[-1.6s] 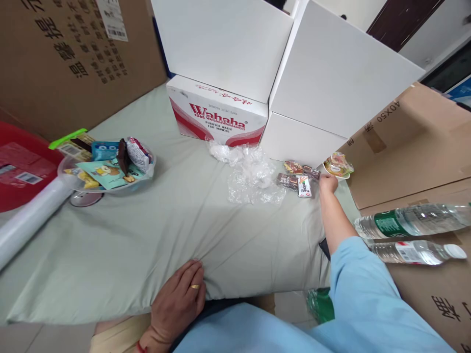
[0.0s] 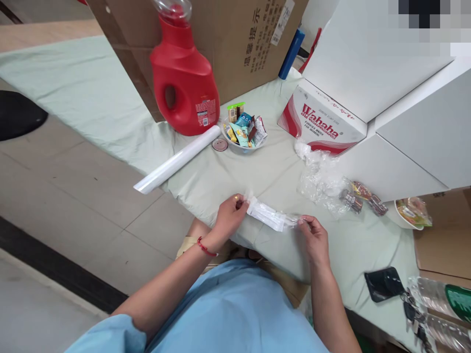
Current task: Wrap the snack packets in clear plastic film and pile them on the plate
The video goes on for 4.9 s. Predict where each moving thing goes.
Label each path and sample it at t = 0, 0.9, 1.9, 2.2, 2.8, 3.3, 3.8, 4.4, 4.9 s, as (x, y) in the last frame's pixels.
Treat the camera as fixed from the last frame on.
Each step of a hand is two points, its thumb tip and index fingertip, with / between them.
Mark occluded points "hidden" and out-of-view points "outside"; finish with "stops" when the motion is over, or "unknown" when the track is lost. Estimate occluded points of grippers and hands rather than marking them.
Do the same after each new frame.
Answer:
long white snack packet: (266, 215) (275, 220) (270, 219) stops
clear plastic film sheet: (274, 216) (274, 207) (266, 217) (266, 227) (267, 222) stops
clear plastic bowl: (244, 142) (244, 142) (244, 142) (244, 142) (244, 142) (254, 140) (296, 157) (289, 136) (314, 171)
bunch of assorted snack packets: (244, 128) (244, 128) (244, 128) (244, 128) (244, 128) (251, 127) (293, 159) (289, 163) (279, 154)
left hand: (248, 202)/(248, 207) (261, 211)/(269, 198) (240, 275)/(252, 266) (231, 258)/(230, 264) (239, 194)/(242, 185) (254, 149)/(248, 152) (287, 148)/(286, 152) (269, 141)/(266, 147) unknown
right hand: (299, 220)/(298, 220) (285, 226)/(284, 218) (286, 246)/(278, 230) (303, 280)/(294, 282) (329, 236)/(325, 232) stops

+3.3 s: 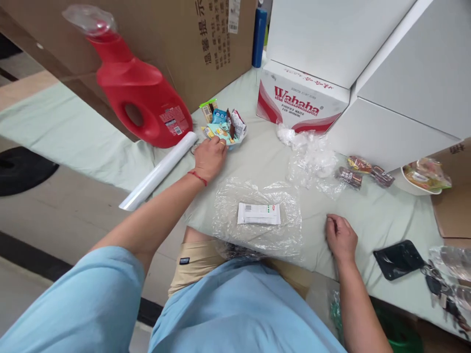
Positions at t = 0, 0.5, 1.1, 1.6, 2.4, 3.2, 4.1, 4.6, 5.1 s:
clear plastic bowl: (228, 137) (275, 144) (262, 124) (292, 152) (358, 212) (374, 207) stops
dark brown snack packet with white lettering: (350, 177) (350, 177) (350, 177) (350, 177) (350, 177) (347, 176) (374, 215) (360, 213) (360, 213)
bunch of assorted snack packets: (223, 125) (274, 148) (272, 153) (259, 145) stops
left hand: (229, 146)/(226, 150) (262, 137)/(261, 141) (240, 135)/(238, 141) unknown
right hand: (331, 220)/(326, 217) (330, 219)/(325, 217) (330, 219)/(325, 217) (330, 219)/(324, 217) (365, 247)/(358, 241) (348, 177)/(348, 176) (372, 214)/(373, 219) (385, 187)/(381, 189) (370, 172)/(378, 178)

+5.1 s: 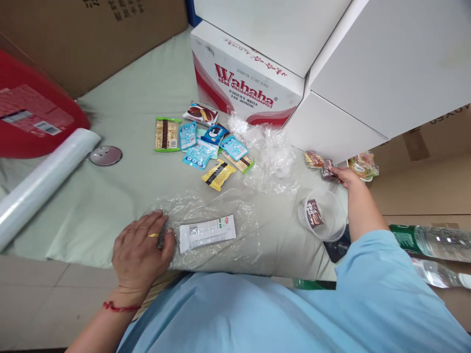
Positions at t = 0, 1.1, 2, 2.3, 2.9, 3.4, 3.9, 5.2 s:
film-wrapped dark red snack packet: (328, 171) (321, 204) (321, 208) (321, 208) (321, 208) hidden hidden hidden
clear plastic bowl: (322, 214) (322, 214) (322, 214) (322, 214) (322, 214) (322, 214) (318, 209) (321, 178)
orange and brown snack packet: (314, 160) (314, 160) (314, 160) (313, 161) (337, 163) (320, 200) (321, 170) (321, 170)
left hand: (169, 231)/(169, 214) (171, 228)/(168, 215) (171, 230)/(169, 216) (170, 230)/(169, 217) (170, 231)/(168, 217) (169, 231)/(169, 214) (169, 230)/(168, 216) (166, 213)/(172, 196)
right hand: (323, 166)/(330, 171) (326, 204)/(327, 197) (334, 173)/(333, 177) (311, 153)/(315, 158) (335, 161)/(338, 161) (324, 195)/(328, 196) (323, 200)/(327, 194) (267, 212)/(263, 210)

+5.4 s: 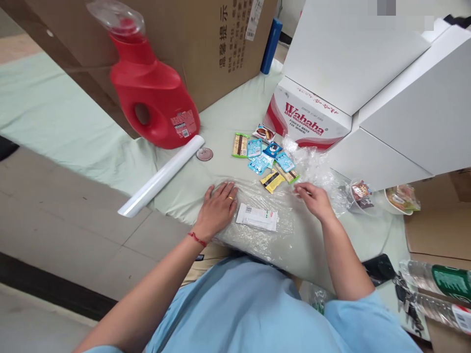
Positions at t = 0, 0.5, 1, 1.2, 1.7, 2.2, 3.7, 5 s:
clear plastic film sheet: (259, 224) (259, 224) (259, 224) (259, 224) (259, 224) (259, 224) (250, 205) (253, 205)
light blue snack packet: (285, 162) (281, 157) (294, 158) (278, 192) (255, 215) stops
left hand: (235, 200)/(239, 189) (235, 201)/(240, 190) (235, 201)/(241, 190) (236, 201)/(241, 190) (236, 201)/(240, 189) (235, 201)/(239, 190) (213, 184)/(214, 186) (251, 223)/(259, 213)
right hand: (297, 187)/(292, 186) (281, 153)/(283, 142) (298, 164)/(294, 159) (284, 196)/(276, 187) (258, 226)/(255, 212) (254, 227)/(254, 210) (285, 211)/(284, 215) (257, 194)/(258, 195)

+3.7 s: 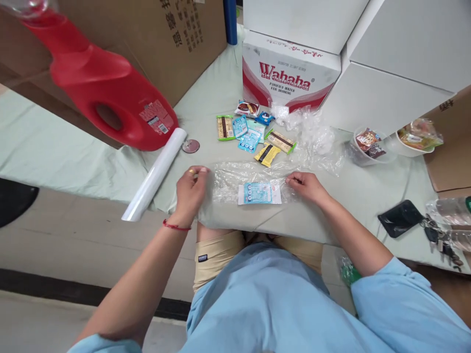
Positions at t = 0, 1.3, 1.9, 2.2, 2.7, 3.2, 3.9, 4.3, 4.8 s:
long white snack packet: (260, 194) (266, 193) (254, 193) (255, 194) (251, 193) (249, 193) (265, 194) (265, 195) (247, 192)
clear plastic film sheet: (250, 184) (255, 185) (255, 193) (256, 192) (254, 193) (251, 194) (268, 194) (275, 197) (249, 192)
left hand: (203, 170)/(207, 173) (255, 201)/(260, 189) (256, 200)/(260, 193) (251, 202)/(258, 197) (248, 197)/(242, 192) (217, 190)/(212, 185) (267, 213)/(273, 198) (267, 214)/(273, 198) (264, 216)/(270, 206)
right hand: (287, 180)/(287, 185) (254, 172)/(256, 173) (259, 192)/(254, 194) (260, 199)/(248, 196) (259, 201)/(251, 201) (255, 207)/(252, 208) (278, 205)/(270, 204) (296, 201)/(299, 204) (252, 186)/(253, 190)

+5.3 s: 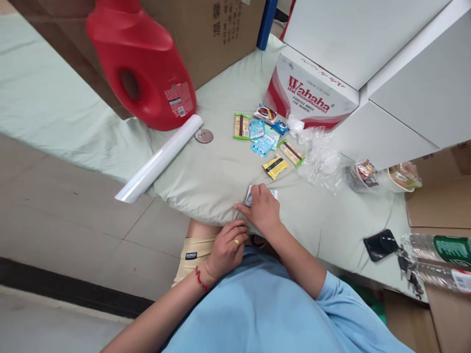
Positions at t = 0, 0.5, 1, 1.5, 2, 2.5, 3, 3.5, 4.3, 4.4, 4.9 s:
long white snack packet: (259, 195) (270, 198) (293, 226) (360, 195) (369, 181) (365, 183) (365, 182) (364, 186) (374, 185) stops
clear plastic film sheet: (259, 195) (270, 198) (293, 226) (360, 195) (369, 181) (365, 183) (365, 182) (364, 186) (374, 185) stops
clear plastic film sheet: (322, 164) (322, 164) (322, 164) (322, 164) (322, 164) (322, 164) (322, 164) (322, 164) (319, 170) (318, 176) (280, 204)
left hand: (243, 238)/(254, 240) (242, 235)/(250, 241) (293, 224)/(287, 221) (264, 204)/(264, 198) (258, 206)/(262, 201) (258, 206)/(262, 200) (258, 207)/(262, 200) (259, 207)/(262, 201) (259, 209)/(263, 202) (260, 209)/(263, 203) (271, 212)/(260, 202)
right hand: (236, 204)/(250, 195) (263, 207)/(258, 203) (305, 220)/(296, 216) (370, 194)/(373, 190) (373, 167)/(375, 169) (371, 180)/(369, 178) (360, 179)/(358, 168) (358, 184)/(355, 167) (327, 198)/(325, 197) (329, 204)/(328, 204) (272, 241)/(268, 241)

